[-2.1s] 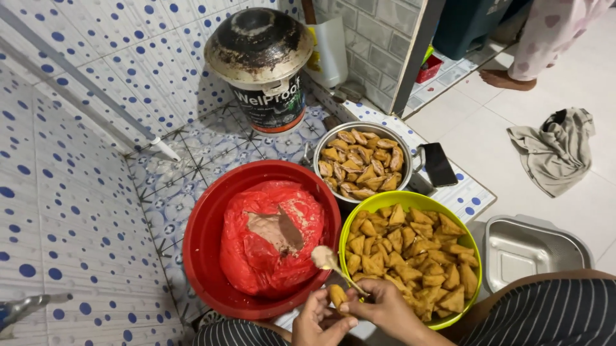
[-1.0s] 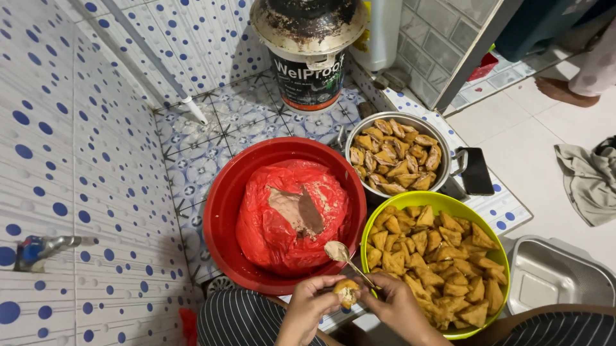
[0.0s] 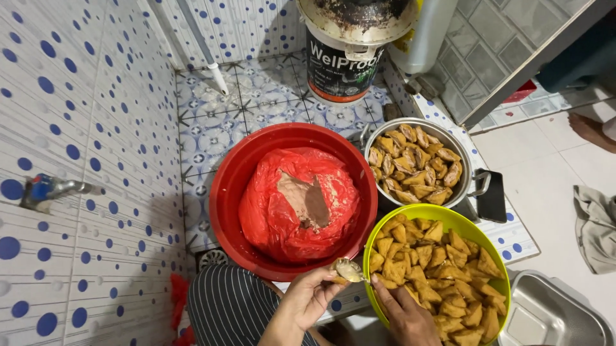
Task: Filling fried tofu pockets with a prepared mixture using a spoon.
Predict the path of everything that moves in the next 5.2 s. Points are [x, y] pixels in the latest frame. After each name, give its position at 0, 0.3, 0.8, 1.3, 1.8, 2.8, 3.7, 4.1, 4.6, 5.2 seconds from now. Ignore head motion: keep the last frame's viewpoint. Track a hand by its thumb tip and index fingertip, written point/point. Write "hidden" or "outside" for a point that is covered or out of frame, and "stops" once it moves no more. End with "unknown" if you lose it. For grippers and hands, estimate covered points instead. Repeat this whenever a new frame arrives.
metal spoon: [367, 280] [369, 279] [348, 238] hidden hidden [322, 206] [306, 208] [324, 220] [314, 213] [321, 209]
fried tofu pocket: [344, 273] [337, 268] [290, 210] [268, 194] [267, 194] [274, 194] [290, 203] [277, 197] [291, 200] [288, 202]
left hand: [329, 275]/[339, 273] [324, 273]/[337, 270] [283, 215]/[287, 209] [269, 198]/[265, 191] [266, 197]/[262, 190] [274, 199]/[270, 191] [278, 207]/[283, 205] [268, 200]/[272, 193] [284, 205]/[286, 190] [282, 201]/[288, 194]
right hand: [387, 307]/[376, 280] [392, 306]/[378, 278] [374, 259]/[362, 239] [330, 210]/[329, 212] [313, 214]/[309, 210] [339, 209]/[335, 209] [327, 226]/[313, 210] [339, 237]/[328, 222] [332, 225]/[324, 218] [341, 221]/[333, 216]

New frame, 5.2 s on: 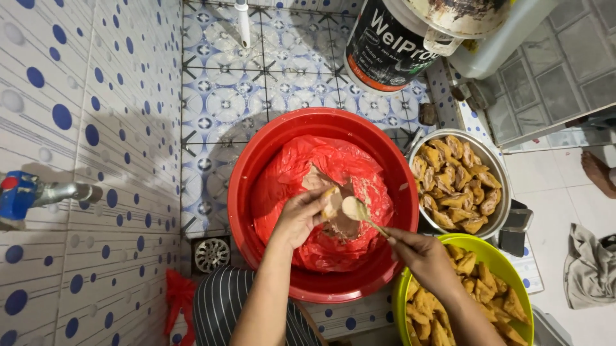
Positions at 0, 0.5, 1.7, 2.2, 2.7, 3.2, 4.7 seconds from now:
metal spoon: [370, 221] [377, 209] outside outside outside outside outside
fried tofu pocket: [330, 202] [339, 219] [389, 199] hidden hidden hidden hidden
left hand: [325, 200]/[330, 191] [334, 216]/[340, 209] [398, 199]/[389, 189] [474, 188]/[483, 165] [477, 188]/[491, 179] [467, 287]/[469, 277] outside/[405, 330]
right hand: [393, 243]/[382, 232] [408, 232]/[392, 210] outside outside outside outside outside

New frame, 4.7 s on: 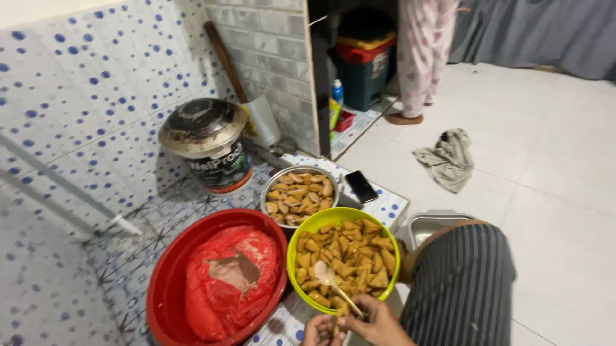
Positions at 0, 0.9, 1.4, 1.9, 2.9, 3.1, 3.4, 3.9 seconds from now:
metal spoon: [339, 290] [306, 300] [296, 303] [270, 286] [247, 278] hidden hidden hidden
fried tofu pocket: [342, 312] [316, 323] [307, 327] [281, 316] [214, 300] [209, 299] [203, 298] [200, 300]
right hand: [343, 321]/[345, 315] [421, 161]/[422, 155] [415, 150]/[416, 150] [344, 205]/[353, 194] [266, 280]/[257, 276] [267, 277]/[261, 275] [253, 274]/[253, 273] [276, 286]/[279, 289]

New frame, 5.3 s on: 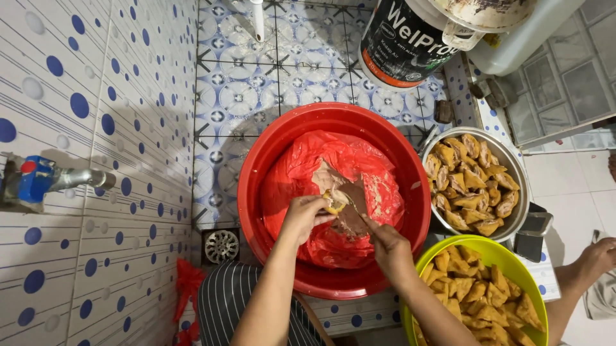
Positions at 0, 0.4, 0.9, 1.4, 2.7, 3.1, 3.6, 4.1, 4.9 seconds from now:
metal spoon: [357, 211] [356, 216] [356, 220] [373, 221] [360, 216] [355, 215] [377, 215] [373, 218] [377, 222]
fried tofu pocket: [334, 202] [335, 201] [332, 202] [327, 187] [338, 196] [336, 196] [322, 185] [348, 209] [348, 211]
left hand: [329, 201]/[330, 200] [322, 201]/[329, 200] [316, 198]/[323, 198] [317, 190]/[321, 181] [325, 193]/[335, 193] [321, 193]/[329, 191] [310, 184]/[317, 181] [337, 203]/[342, 198] [337, 201]/[344, 200]
right hand: [373, 237]/[363, 218] [377, 246]/[366, 220] [379, 251]/[366, 225] [390, 249]/[385, 233] [373, 245]/[366, 225] [371, 247]/[362, 224] [392, 248]/[385, 226] [399, 243]/[385, 225] [404, 248]/[392, 232]

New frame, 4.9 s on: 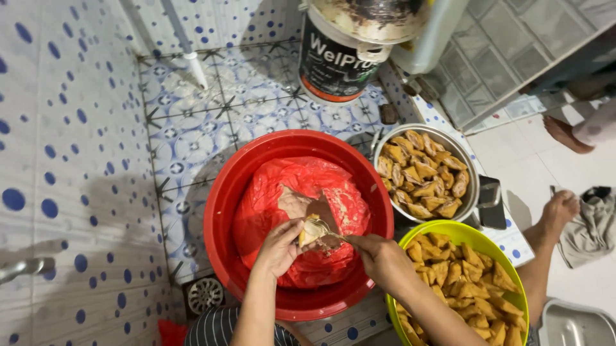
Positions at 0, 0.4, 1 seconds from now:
metal spoon: [334, 235] [395, 226] [520, 280]
fried tofu pocket: [311, 231] [298, 227] [350, 228]
left hand: [298, 224]/[305, 221] [287, 225]/[296, 219] [357, 224]/[345, 210]
right hand: [364, 251]/[350, 239] [421, 251]/[409, 237] [534, 315]/[530, 296]

